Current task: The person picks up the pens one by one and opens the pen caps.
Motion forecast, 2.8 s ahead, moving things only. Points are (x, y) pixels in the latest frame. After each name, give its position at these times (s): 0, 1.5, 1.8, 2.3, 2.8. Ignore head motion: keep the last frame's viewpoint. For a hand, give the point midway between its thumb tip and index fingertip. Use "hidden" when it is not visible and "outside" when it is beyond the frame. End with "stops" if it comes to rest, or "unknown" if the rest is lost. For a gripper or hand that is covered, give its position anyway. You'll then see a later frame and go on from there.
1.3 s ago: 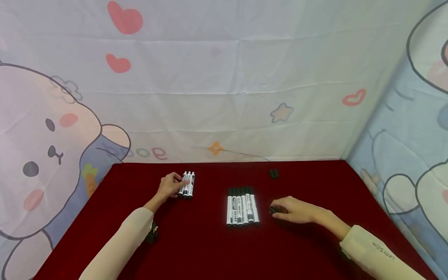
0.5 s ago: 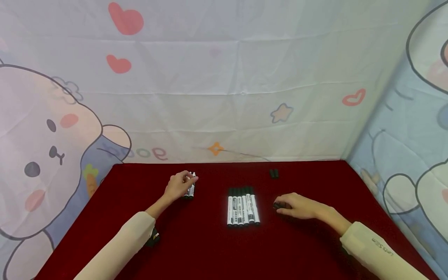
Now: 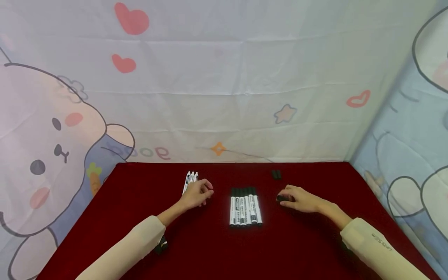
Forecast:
white marker pen: (232, 212) (231, 211) (225, 212) (219, 206) hidden
black pen cap: (281, 198) (283, 173) stops
left hand: (212, 188) (230, 204) (225, 205) (217, 201) unknown
right hand: (274, 197) (278, 169) (279, 169) (275, 180) unknown

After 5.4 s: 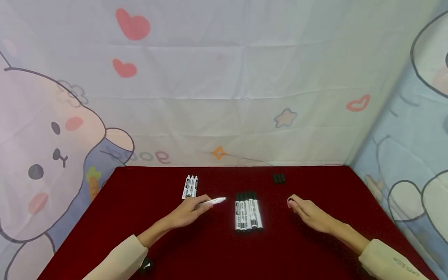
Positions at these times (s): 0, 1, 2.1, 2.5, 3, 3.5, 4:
white marker pen: hidden (213, 209) (192, 196) (185, 190) (181, 188) stops

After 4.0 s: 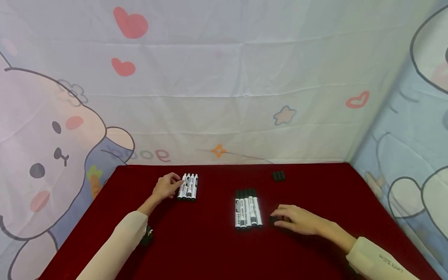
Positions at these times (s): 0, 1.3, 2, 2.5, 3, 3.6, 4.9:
black pen cap: (274, 220) (286, 202) (292, 178) (288, 174) stops
black pen cap: (237, 194) (237, 194) (237, 194) (237, 194) (237, 194) (238, 195) (251, 207)
left hand: (183, 178) (199, 189) (214, 200) (231, 204) (235, 202) (236, 203) (229, 201)
right hand: (268, 216) (279, 201) (285, 177) (282, 171) (283, 170) (282, 177) (260, 196)

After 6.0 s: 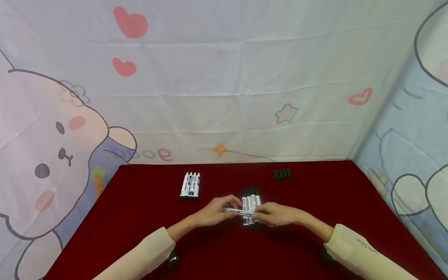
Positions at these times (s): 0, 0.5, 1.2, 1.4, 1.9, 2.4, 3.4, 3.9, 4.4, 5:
white marker pen: (238, 211) (241, 219) (241, 215) (242, 215) (230, 199) (223, 205) (215, 205) (204, 203) (194, 198) (180, 188)
black pen cap: (258, 215) (259, 222) (268, 208) (271, 204) (277, 195) (276, 207) (279, 209) (283, 212) (283, 214) (282, 215)
left hand: (237, 205) (244, 217) (242, 213) (241, 212) (227, 199) (225, 201) (217, 199) (208, 197) (198, 192) (184, 181)
right hand: (251, 214) (250, 222) (248, 216) (249, 214) (272, 197) (267, 206) (271, 209) (275, 212) (276, 214) (274, 215)

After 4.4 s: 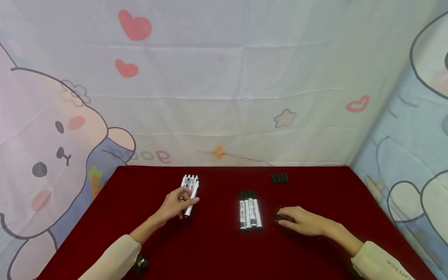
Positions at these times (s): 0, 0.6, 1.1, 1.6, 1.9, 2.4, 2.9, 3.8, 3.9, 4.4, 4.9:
white marker pen: (192, 200) (177, 189) stops
white marker pen: (242, 215) (242, 215) (242, 215) (242, 215) (242, 215) (242, 215) (242, 215) (242, 215) (242, 215) (241, 215) (231, 217)
black pen cap: (280, 218) (279, 219) (277, 219) (277, 220) (280, 217) (282, 213) (289, 204) (293, 177) stops
left hand: (196, 194) (182, 183) (181, 180) (181, 180) (180, 178) (190, 181) (202, 188) (237, 201) (240, 202) (240, 201) (234, 208)
right hand: (273, 218) (271, 219) (270, 219) (270, 220) (273, 217) (275, 211) (280, 202) (287, 176) (287, 174) (287, 172) (286, 176)

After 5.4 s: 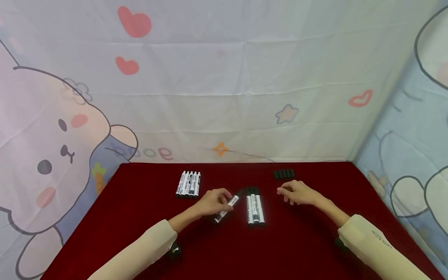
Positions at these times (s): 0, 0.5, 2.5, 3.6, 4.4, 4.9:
white marker pen: (226, 209) (235, 212) (216, 211) (218, 209) (201, 203) (186, 197)
black pen cap: (241, 193) (254, 213) (286, 186) (275, 214) stops
left hand: (229, 201) (234, 204) (218, 209) (221, 202) (205, 196) (191, 190)
right hand: (273, 189) (252, 198) (278, 190) (267, 212) (268, 214) (269, 215)

